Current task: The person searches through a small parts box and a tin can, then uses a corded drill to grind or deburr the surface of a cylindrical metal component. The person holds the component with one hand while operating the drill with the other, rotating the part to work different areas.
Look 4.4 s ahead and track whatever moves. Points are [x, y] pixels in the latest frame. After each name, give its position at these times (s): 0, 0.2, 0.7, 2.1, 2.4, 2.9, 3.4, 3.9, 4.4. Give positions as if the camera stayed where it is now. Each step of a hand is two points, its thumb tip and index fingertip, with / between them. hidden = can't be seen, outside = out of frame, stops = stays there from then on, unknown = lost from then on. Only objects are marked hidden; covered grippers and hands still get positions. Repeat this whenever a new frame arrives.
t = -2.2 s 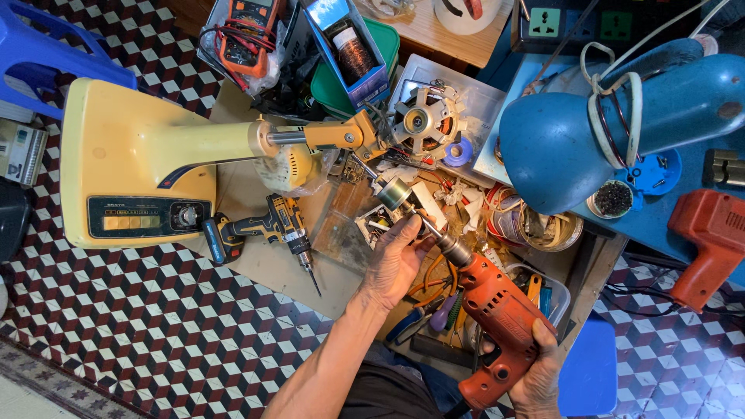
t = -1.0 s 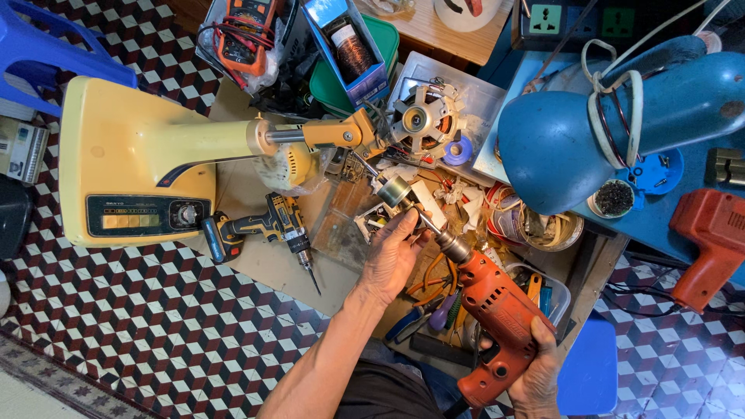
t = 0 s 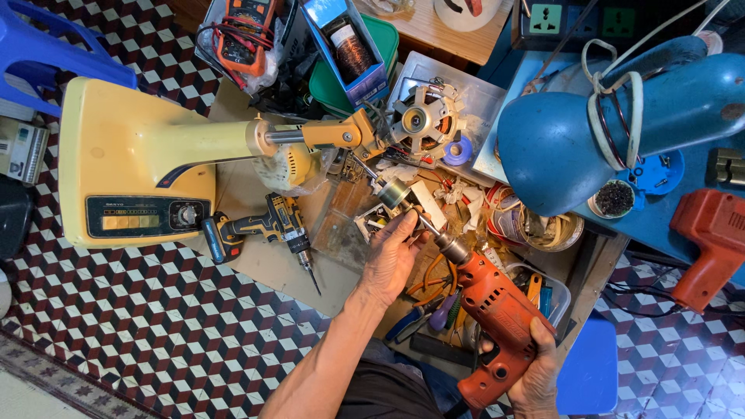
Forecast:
left hand: [409, 217]/[417, 217] [415, 219]/[423, 219] [405, 219]/[417, 215] [409, 230]/[411, 222] [403, 227]/[416, 220] [407, 235]/[416, 224] [411, 230]/[419, 221] [407, 230]/[419, 221] [399, 233]/[407, 221]
right hand: [537, 321]/[509, 301] [539, 322]/[509, 302] [532, 341]/[521, 318] [529, 341]/[511, 316] [533, 339]/[517, 315] [537, 342]/[516, 317] [536, 341]/[517, 315] [534, 342]/[513, 319] [527, 340]/[504, 317]

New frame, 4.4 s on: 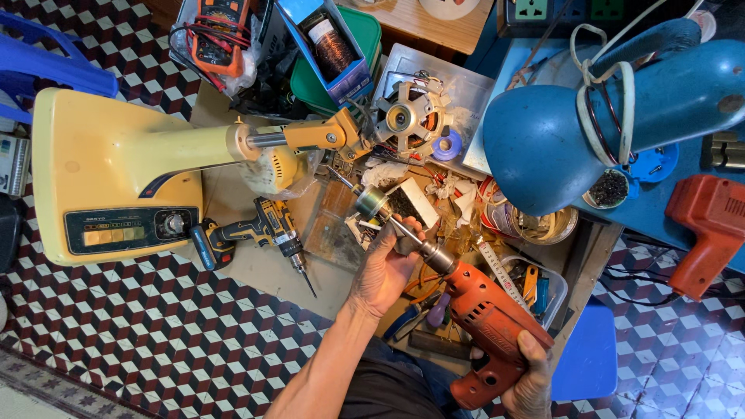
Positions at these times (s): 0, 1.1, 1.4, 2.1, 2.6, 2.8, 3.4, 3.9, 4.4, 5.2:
right hand: [524, 335]/[501, 312] [522, 332]/[499, 310] [524, 330]/[499, 310] [528, 329]/[501, 308] [529, 328]/[501, 308] [529, 328]/[501, 309] [529, 328]/[498, 309] [528, 327]/[498, 308] [529, 325]/[498, 308] [521, 312]/[494, 294]

